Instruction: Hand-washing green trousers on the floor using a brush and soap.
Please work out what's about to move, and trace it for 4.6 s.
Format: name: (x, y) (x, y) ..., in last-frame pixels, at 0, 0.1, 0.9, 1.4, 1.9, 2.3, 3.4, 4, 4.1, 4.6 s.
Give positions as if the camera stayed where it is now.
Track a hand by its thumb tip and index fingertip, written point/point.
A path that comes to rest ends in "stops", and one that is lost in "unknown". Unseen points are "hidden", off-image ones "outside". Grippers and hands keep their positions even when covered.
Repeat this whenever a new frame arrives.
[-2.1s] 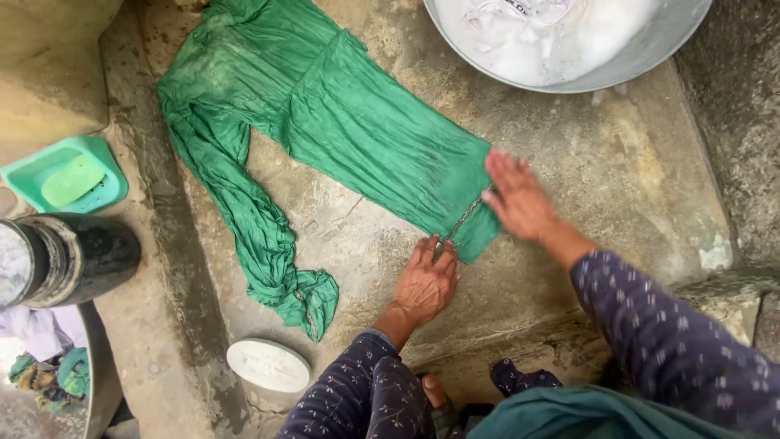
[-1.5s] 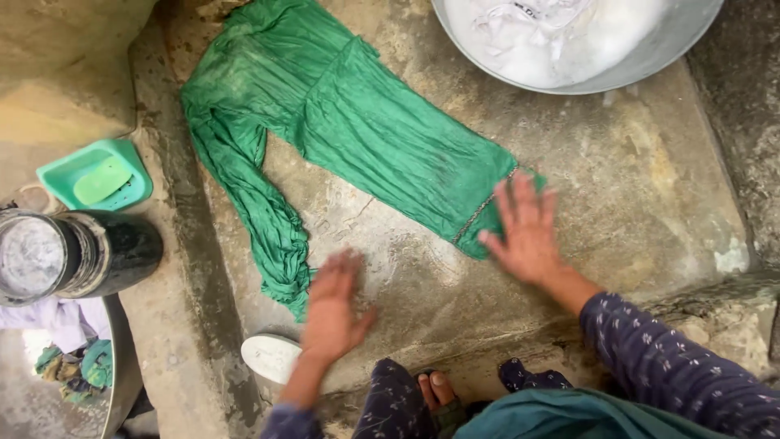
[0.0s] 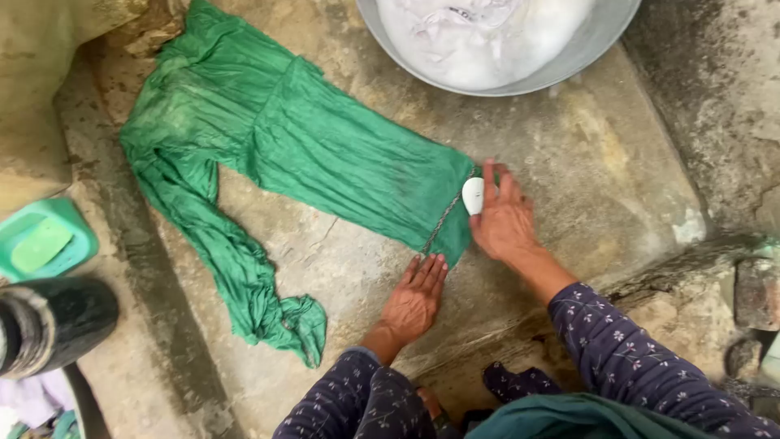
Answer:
green trousers: (299, 137) (299, 137) (299, 137) (299, 137) (299, 137) (299, 137) (295, 148) (301, 155) stops
white oval scrub brush: (483, 199) (505, 215) (465, 245) (475, 224) (493, 185) (463, 269) (508, 169) (513, 49) (485, 95) (462, 169)
left hand: (431, 299)/(441, 266) (430, 299)/(441, 265) (441, 297)/(445, 268) (441, 304)/(448, 272) (430, 305)/(438, 271) (435, 308)/(440, 275) (441, 286)/(447, 273) (415, 258)/(402, 241) (425, 267)/(422, 245) (432, 299)/(433, 266)
right hand: (469, 221)/(487, 168) (462, 221)/(478, 172) (459, 259)/(450, 215) (470, 237)/(464, 187) (466, 223)/(486, 188) (453, 291)/(433, 251) (501, 180)/(517, 136) (496, 82)/(516, 36) (474, 131)/(488, 74) (454, 216)/(446, 170)

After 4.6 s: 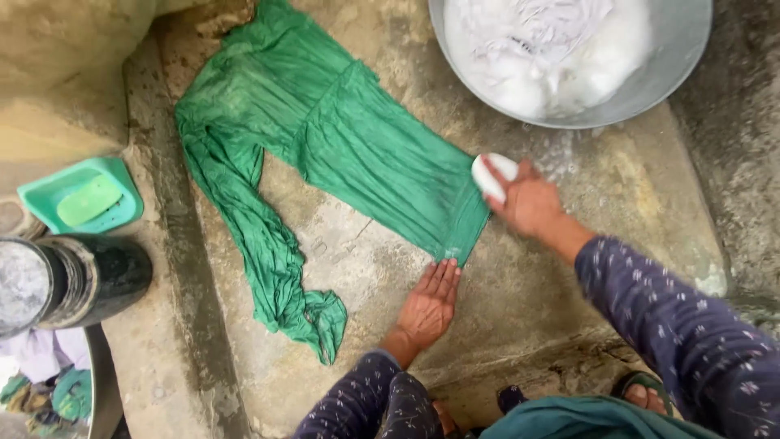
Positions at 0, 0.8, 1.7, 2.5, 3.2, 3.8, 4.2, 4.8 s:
green trousers: (341, 140) (341, 140) (341, 140) (341, 140) (341, 140) (346, 141) (342, 137) (358, 141)
white oval scrub brush: (498, 179) (468, 250) (466, 261) (509, 179) (481, 199) (426, 192) stops
left hand: (448, 298)/(455, 267) (445, 309)/(453, 276) (447, 305)/(453, 276) (446, 308)/(455, 278) (442, 312)/(454, 282) (450, 278)/(442, 255) (453, 268)/(451, 257) (502, 325)/(502, 321)
right hand: (483, 222)/(484, 177) (478, 259)/(468, 223) (472, 261)/(471, 216) (486, 222)/(492, 181) (479, 254)/(477, 204) (447, 178)/(455, 147) (511, 184)/(501, 177) (571, 238)/(561, 228)

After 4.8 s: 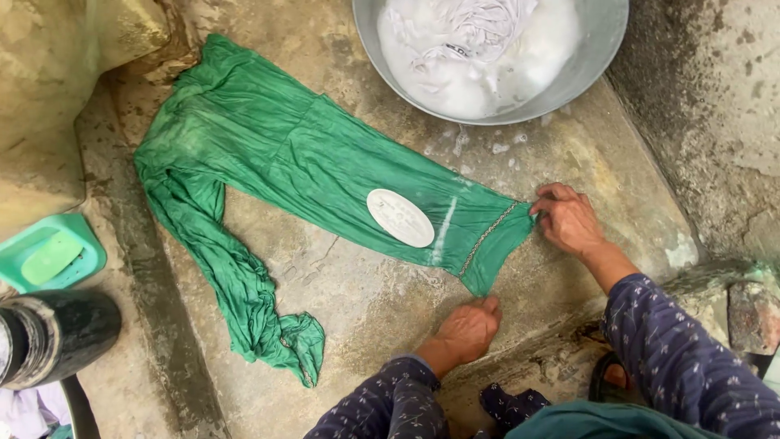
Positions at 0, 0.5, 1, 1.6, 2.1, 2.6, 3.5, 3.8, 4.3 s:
green trousers: (314, 168) (325, 168) (335, 162) stops
white oval scrub brush: (400, 217) (416, 223) (469, 264) (404, 212) (387, 185) (355, 165) (396, 156) (514, 226) (491, 216)
left hand: (487, 322)/(487, 317) (402, 250)/(429, 204) (465, 275)/(461, 233) (394, 232)/(391, 208) (394, 208)/(381, 189) (368, 186)/(351, 164) (405, 175)/(390, 155) (464, 215)/(450, 200) (453, 222)/(445, 205)
right hand: (542, 222)/(531, 214) (473, 298)/(479, 279) (474, 286)/(504, 217) (483, 296)/(506, 212) (490, 296)/(511, 213) (489, 296)/(520, 213) (490, 288)/(531, 208) (488, 292)/(527, 211) (492, 296)/(528, 214)

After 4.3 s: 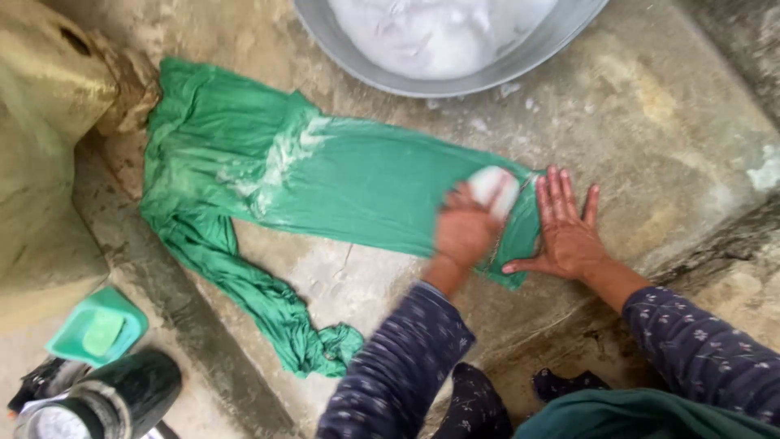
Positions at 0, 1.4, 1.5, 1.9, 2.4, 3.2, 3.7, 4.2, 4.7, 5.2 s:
white oval scrub brush: (490, 196) (482, 7) (477, 28) (464, 246) (425, 237) (482, 233) (497, 229) (505, 200) (481, 156) (451, 155)
left hand: (456, 202)/(446, 182) (494, 33)/outside (487, 59)/outside (456, 258)/(454, 232) (420, 249)/(423, 217) (431, 221)/(426, 193) (439, 209)/(442, 175) (474, 213)/(470, 188) (459, 172)/(450, 156) (445, 172)/(435, 155)
right hand: (510, 278)/(542, 179) (496, 286)/(528, 191) (498, 283)/(529, 188) (494, 278)/(522, 189) (500, 285)/(515, 186) (492, 283)/(508, 188) (488, 282)/(520, 186) (496, 281)/(526, 185) (500, 279)/(519, 186) (507, 280)/(545, 181)

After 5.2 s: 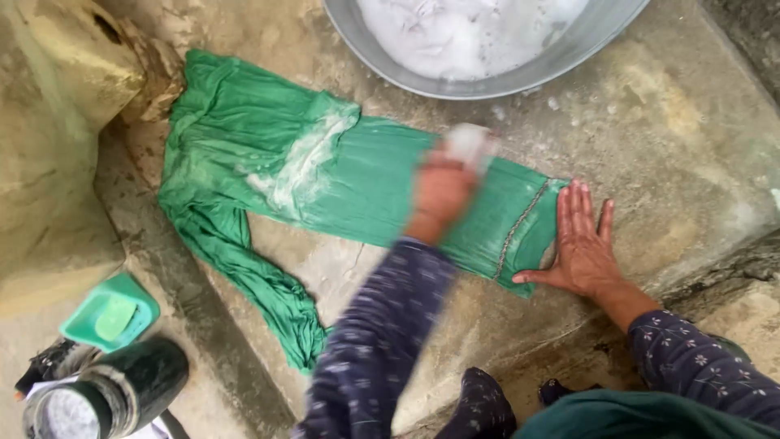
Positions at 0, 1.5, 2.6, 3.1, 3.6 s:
white oval scrub brush: (468, 152) (288, 218) (496, 191) (539, 204) (346, 206)
left hand: (461, 170)/(452, 152) (342, 225)/(320, 197) (480, 202)/(462, 179) (492, 201)/(485, 178) (365, 219)/(318, 192)
right hand: (517, 283)/(564, 185) (521, 283)/(562, 183) (525, 276)/(560, 181) (528, 283)/(563, 193) (519, 233)/(559, 177)

